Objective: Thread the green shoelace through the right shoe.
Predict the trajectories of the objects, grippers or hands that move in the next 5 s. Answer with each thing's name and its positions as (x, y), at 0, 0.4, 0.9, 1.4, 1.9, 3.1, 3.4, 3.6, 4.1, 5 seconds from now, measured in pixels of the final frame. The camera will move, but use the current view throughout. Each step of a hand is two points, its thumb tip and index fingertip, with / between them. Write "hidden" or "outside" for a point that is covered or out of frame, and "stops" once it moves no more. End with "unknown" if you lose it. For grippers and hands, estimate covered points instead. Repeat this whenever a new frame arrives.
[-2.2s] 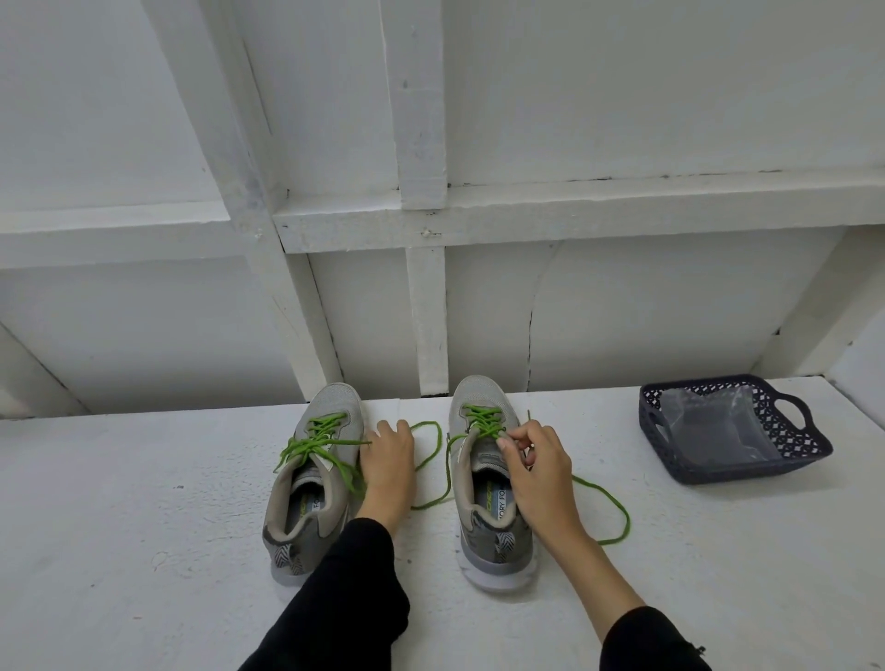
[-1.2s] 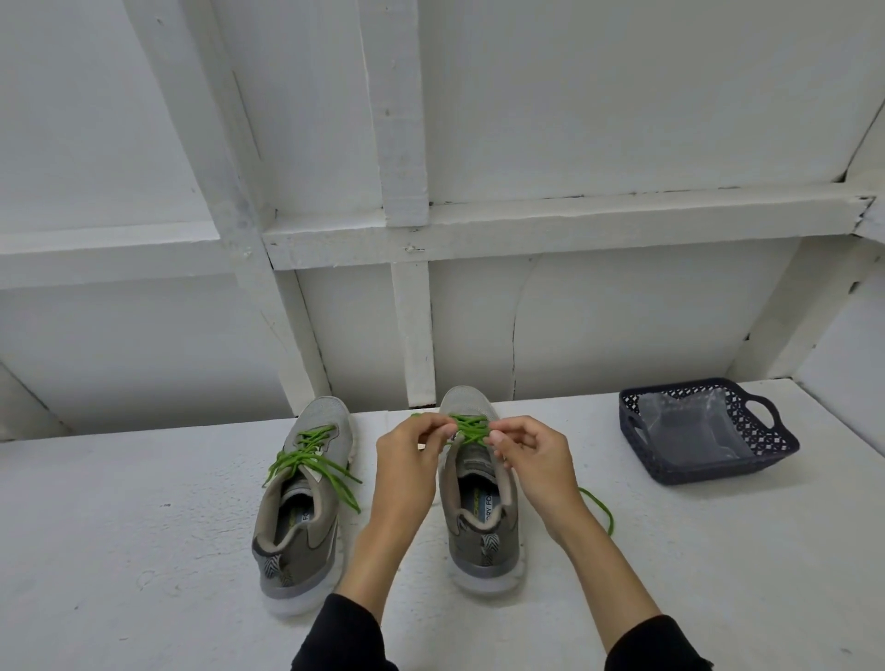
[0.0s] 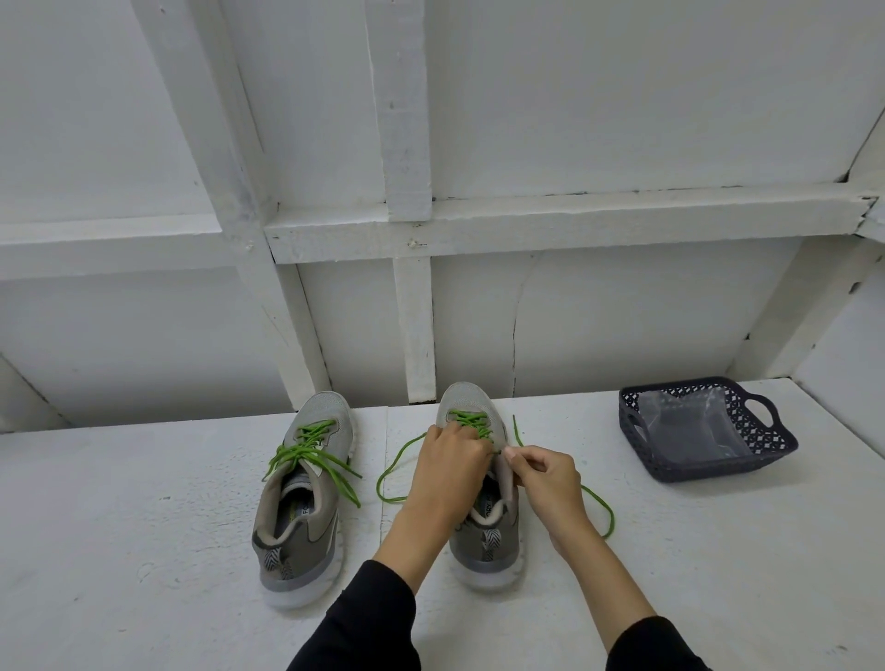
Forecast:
left hand: (479, 489)/(481, 484) (486, 442)/(490, 430) (456, 464)/(434, 465) (454, 457)/(452, 444) (459, 441)/(452, 449) (446, 452)/(455, 458) (447, 451)/(454, 456) (448, 450)/(454, 455) (444, 447)/(454, 452) (360, 403)/(369, 427)
right hand: (504, 450)/(498, 455) (509, 450)/(502, 453) (529, 455)/(530, 479) (548, 491)/(577, 523) (551, 443)/(559, 482) (466, 446)/(463, 452) (463, 444)/(467, 442) (457, 445)/(465, 446) (456, 448)/(460, 440) (505, 420)/(516, 422)

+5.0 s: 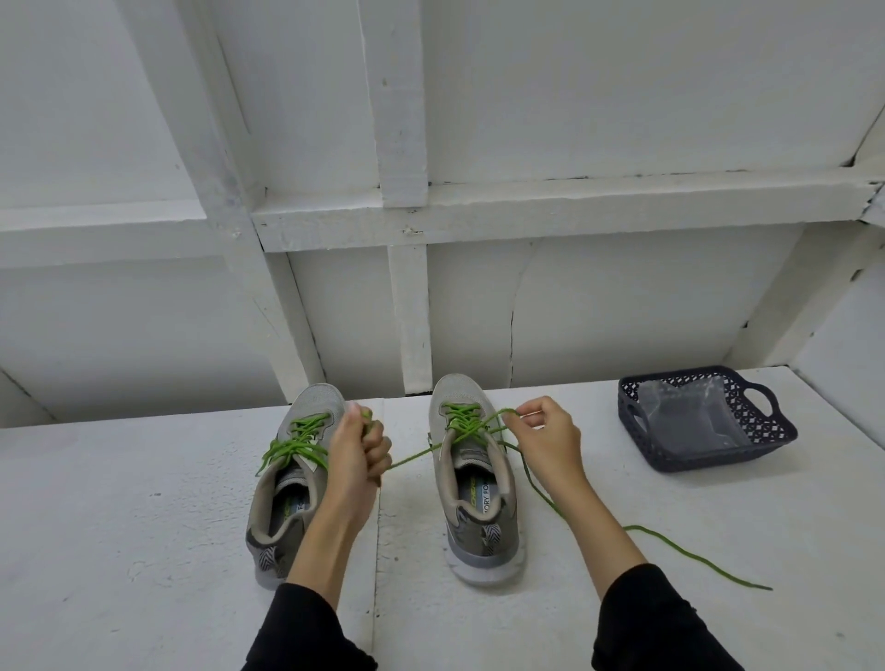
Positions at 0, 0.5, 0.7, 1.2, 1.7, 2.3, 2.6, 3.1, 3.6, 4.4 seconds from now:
left hand: (356, 397)/(365, 422) (378, 422)/(387, 440) (392, 429)/(397, 445) (438, 428)/(451, 438) (446, 415)/(457, 414) (449, 432)/(451, 413) (445, 414)/(446, 412) (450, 422)/(446, 425) (441, 423)/(443, 426) (454, 428)/(462, 428)
right hand: (504, 412)/(515, 414) (526, 435)/(513, 447) (523, 446)/(514, 463) (513, 441)/(494, 443) (487, 422)/(474, 417) (494, 417)/(486, 420) (485, 417)/(486, 417) (486, 423)/(481, 426) (489, 420)/(487, 423) (482, 432)/(471, 430)

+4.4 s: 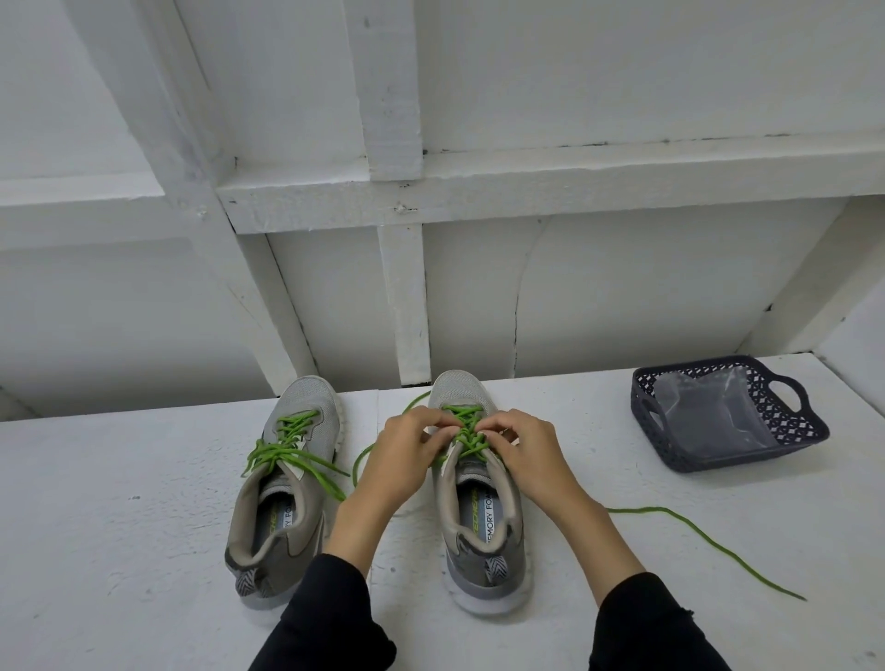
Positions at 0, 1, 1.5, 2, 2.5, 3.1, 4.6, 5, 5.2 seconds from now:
left hand: (454, 428)/(462, 428) (443, 428)/(445, 431) (457, 431)/(463, 432) (451, 429)/(448, 431) (438, 435)/(442, 438) (449, 434)/(455, 439) (455, 435)/(460, 436) (423, 428)/(431, 432) (432, 435)/(442, 445)
right hand: (484, 432)/(472, 430) (491, 423)/(490, 428) (483, 436)/(474, 430) (502, 433)/(503, 438) (511, 428)/(510, 433) (491, 432)/(492, 433) (499, 425)/(502, 440) (527, 422)/(525, 432) (521, 431)/(514, 436)

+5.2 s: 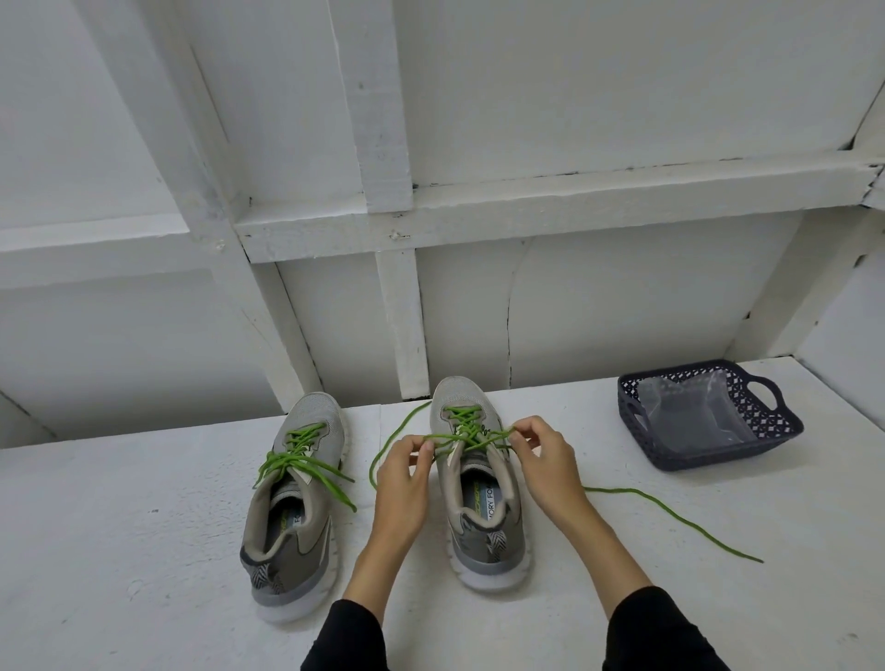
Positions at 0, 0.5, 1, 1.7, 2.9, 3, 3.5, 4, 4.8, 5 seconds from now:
left hand: (429, 441)/(439, 450) (366, 435)/(375, 447) (467, 449)/(467, 448) (471, 456)/(465, 449) (459, 441)/(458, 440) (463, 442)/(462, 438) (436, 452)/(436, 478) (373, 302)/(410, 314) (436, 435)/(445, 441) (408, 400)/(418, 399)
right hand: (513, 435)/(506, 440) (570, 430)/(572, 434) (536, 458)/(551, 436) (496, 456)/(494, 455) (488, 440)/(484, 438) (490, 442)/(484, 437) (511, 446)/(510, 471) (546, 300)/(509, 308) (523, 430)/(536, 401) (526, 402)/(527, 395)

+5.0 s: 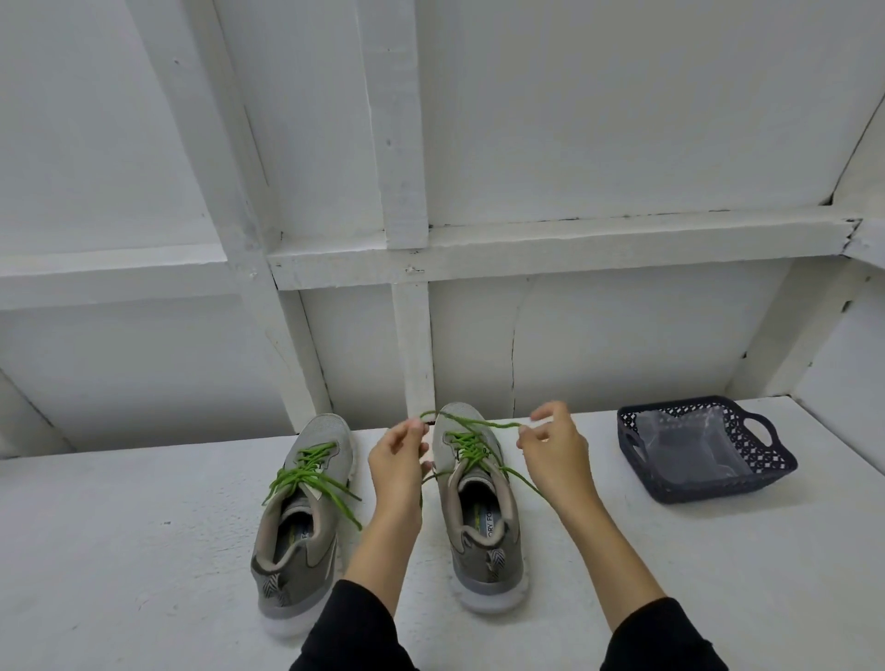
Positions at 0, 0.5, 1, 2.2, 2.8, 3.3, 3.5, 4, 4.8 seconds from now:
left hand: (417, 422)/(426, 421) (469, 448)/(469, 465) (460, 415)/(468, 422) (445, 460)/(448, 459) (398, 477)/(390, 486) (416, 410)/(435, 411) (419, 421)/(432, 437) (446, 415)/(461, 402) (478, 444)/(468, 424)
right hand: (527, 427)/(529, 421) (505, 428)/(501, 425) (484, 429)/(481, 428) (517, 466)/(507, 461) (548, 465)/(558, 478) (517, 398)/(504, 406) (532, 420)/(520, 427) (515, 419)/(501, 402) (492, 434)/(481, 432)

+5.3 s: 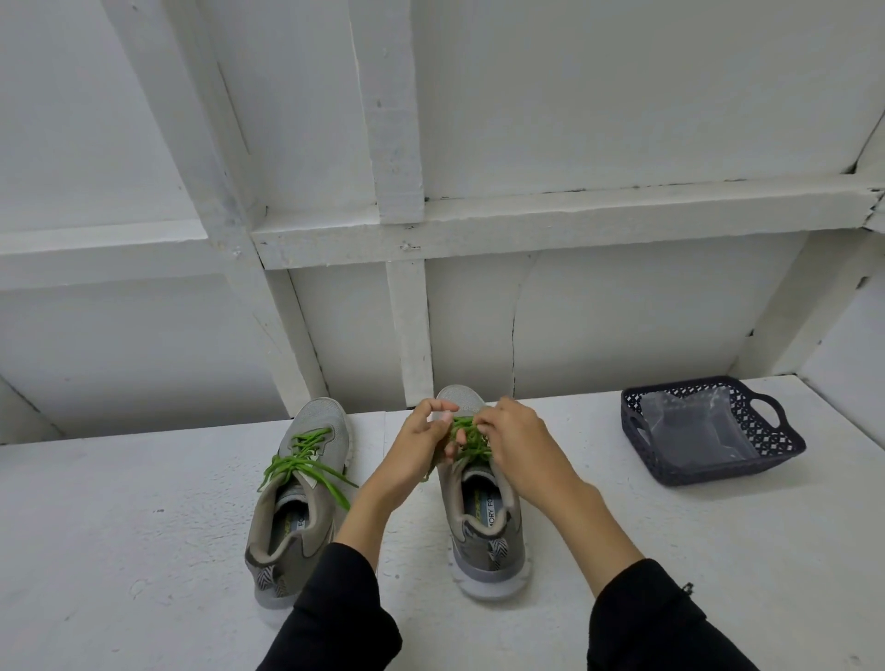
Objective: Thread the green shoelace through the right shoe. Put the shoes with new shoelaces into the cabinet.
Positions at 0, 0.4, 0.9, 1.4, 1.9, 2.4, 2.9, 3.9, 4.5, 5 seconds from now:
gray sneaker with green laces: (297, 506) (297, 506) (297, 506) (297, 506) (303, 521) (400, 523) (401, 522) outside hidden outside
gray sneaker with green laces: (480, 493) (480, 493) (480, 493) (480, 493) (474, 501) (480, 507) (481, 507) outside hidden outside
green shoelace: (472, 439) (467, 439) (472, 450) (469, 451) (470, 462) (470, 462) (475, 459) outside outside outside
left hand: (449, 415)/(459, 413) (448, 419)/(457, 433) (378, 438)/(385, 448) (375, 452)/(380, 444) (331, 546)/(314, 544) (442, 554)/(415, 548) (436, 530)/(416, 529) outside unknown
right hand: (486, 420)/(476, 425) (488, 422)/(475, 419) (552, 457)/(559, 435) (559, 464)/(532, 434) (469, 526)/(490, 544) (522, 484)/(520, 497) (472, 522)/(473, 526) outside unknown

